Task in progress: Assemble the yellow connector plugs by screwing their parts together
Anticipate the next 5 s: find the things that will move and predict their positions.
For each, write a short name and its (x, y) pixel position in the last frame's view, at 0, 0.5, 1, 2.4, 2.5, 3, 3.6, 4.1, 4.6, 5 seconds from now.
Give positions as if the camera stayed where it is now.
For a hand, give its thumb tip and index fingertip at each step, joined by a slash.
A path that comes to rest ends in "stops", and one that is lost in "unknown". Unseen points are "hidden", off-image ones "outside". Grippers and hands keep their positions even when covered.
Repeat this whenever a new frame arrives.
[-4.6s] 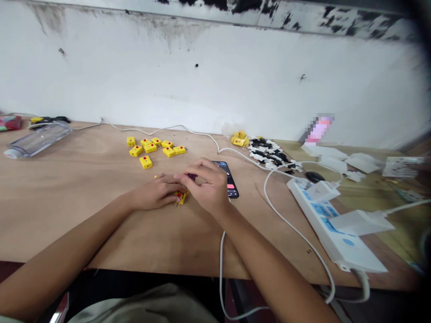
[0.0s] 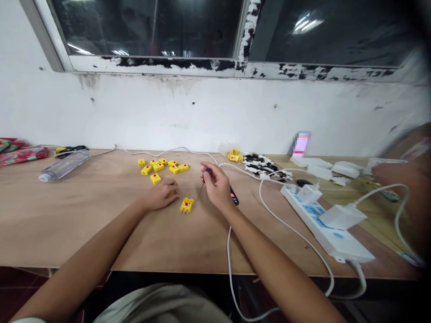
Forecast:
small purple-handled screwdriver: (203, 183) (194, 199) (193, 201) hidden hidden hidden hidden (194, 200) stops
left hand: (179, 193)/(177, 196) (181, 211)/(189, 195) (185, 217)/(192, 198) (186, 217)/(191, 198) (186, 217)/(191, 198) (187, 218)/(192, 197) (185, 199)/(189, 199) (187, 212)/(189, 204) (186, 211)/(186, 204) (184, 199)/(187, 202)
right hand: (205, 172)/(199, 166) (186, 210)/(189, 207) (187, 207)/(193, 210) (185, 206)/(186, 207) (186, 206)/(187, 207) (185, 198)/(187, 204) (193, 192)/(193, 196) (191, 203)/(194, 208) stops

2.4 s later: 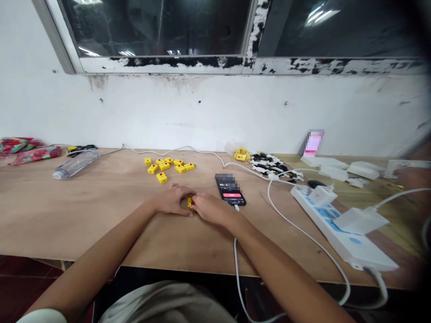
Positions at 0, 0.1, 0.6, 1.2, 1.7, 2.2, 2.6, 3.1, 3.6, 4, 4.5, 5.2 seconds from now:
small purple-handled screwdriver: hidden hidden hidden hidden (200, 199) (200, 199) (201, 196) (200, 195) (201, 191) (194, 188) (186, 189) (190, 191)
left hand: (192, 216)/(197, 198) (192, 217)/(197, 198) (193, 217)/(198, 197) (191, 199)/(195, 198) (194, 211)/(195, 203) (193, 210)/(192, 204) (190, 198)/(193, 201) (192, 197)/(193, 198) (189, 191)/(189, 192) (184, 190)/(185, 191) (178, 190)/(179, 193) (179, 194)/(182, 195)
right hand: (192, 206)/(192, 206) (192, 205)/(193, 206) (191, 197)/(193, 203) (199, 192)/(199, 196) (198, 203)/(200, 208) (197, 202)/(200, 206) (199, 201)/(199, 205) (196, 197)/(200, 202) (191, 191)/(194, 197) (189, 190)/(189, 195) (185, 190)/(187, 194) (187, 193)/(189, 200)

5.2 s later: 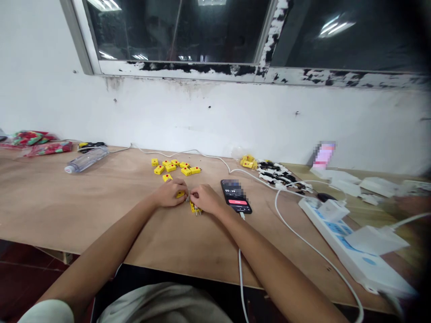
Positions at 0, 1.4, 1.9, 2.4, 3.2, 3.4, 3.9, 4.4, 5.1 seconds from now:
small purple-handled screwdriver: (196, 195) hidden hidden hidden hidden hidden hidden hidden (214, 198)
large yellow connector cover: (180, 196) (180, 196) (180, 196) (178, 196) (179, 187) (178, 197) (178, 197) (175, 197) (179, 198)
small yellow connector cover: hidden (200, 193) (180, 184) (167, 193) (167, 194) (166, 195) (169, 195) stops
left hand: (185, 197)/(187, 198) (182, 193)/(190, 190) (179, 188)/(182, 183) (166, 198)/(171, 194) (169, 192)/(170, 195) (168, 192)/(171, 194) (173, 202)/(186, 191) (175, 198)/(179, 189) (169, 203)/(167, 196)
right hand: (193, 196)/(194, 203) (201, 196)/(201, 194) (192, 190)/(190, 184) (179, 197)/(183, 191) (179, 180)/(184, 189) (175, 187)/(179, 194) (190, 187)/(188, 190) (189, 200)/(190, 201) (208, 183)/(200, 180)

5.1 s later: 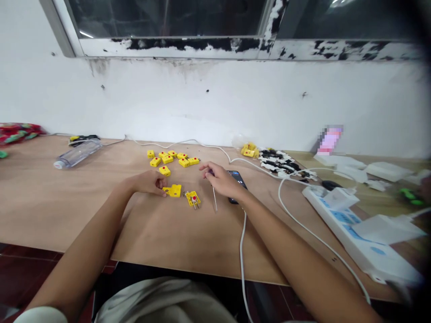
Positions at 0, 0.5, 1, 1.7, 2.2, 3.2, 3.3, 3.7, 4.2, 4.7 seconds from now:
small purple-handled screwdriver: (213, 189) (203, 196) (205, 198) (207, 200) (207, 200) (196, 185) (193, 186) (212, 186) (210, 195) (209, 204)
left hand: (166, 197)/(164, 190) (174, 196)/(180, 185) (177, 198)/(182, 185) (189, 196)/(192, 195) (189, 196)/(192, 197) (182, 183)/(182, 175) (181, 182)/(182, 176) (185, 189)/(195, 189) (192, 203)/(200, 196) (199, 204)/(199, 203)
right hand: (207, 174)/(198, 172) (200, 210)/(193, 198) (197, 207)/(195, 204) (200, 214)/(205, 208) (201, 214)/(206, 208) (187, 195)/(192, 190) (185, 196)/(188, 189) (203, 188)/(203, 193) (200, 209)/(205, 213) (207, 207)/(209, 212)

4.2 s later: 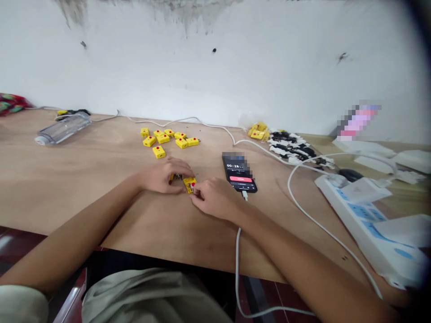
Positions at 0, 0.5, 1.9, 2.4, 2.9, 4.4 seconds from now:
small purple-handled screwdriver: (207, 180) (204, 190) (191, 168) (194, 154) (201, 174) hidden
left hand: (185, 188)/(195, 181) (193, 189)/(193, 188) (175, 164)/(175, 166) (178, 174)/(188, 177) (183, 178)/(190, 179) (184, 178)/(185, 179)
right hand: (194, 194)/(200, 199) (202, 193)/(204, 198) (186, 169)/(189, 176) (200, 158)/(187, 156) (208, 178)/(195, 180) (194, 178)/(189, 181)

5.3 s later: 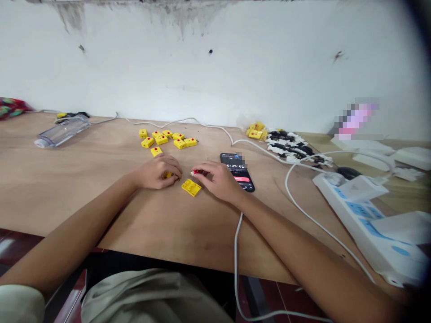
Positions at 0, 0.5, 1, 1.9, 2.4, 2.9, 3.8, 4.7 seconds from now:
yellow connector base: (191, 188) (192, 187) (187, 185) (144, 173) stops
red and white connector insert: (195, 172) (201, 166) (204, 164) (196, 168) (192, 170) (198, 163) hidden (192, 168)
left hand: (177, 178)/(184, 180) (192, 192)/(187, 180) (187, 195)/(191, 184) (142, 180)/(157, 164) (164, 169)/(169, 154) (196, 166)/(194, 163) (194, 169)/(186, 168) (196, 174)/(189, 169)
right hand: (195, 173)/(190, 173) (202, 168)/(197, 167) (205, 166)/(199, 165) (198, 169)/(192, 168) (193, 170)/(187, 168) (200, 166)/(194, 161) (193, 172)/(185, 171) (200, 177)/(193, 182)

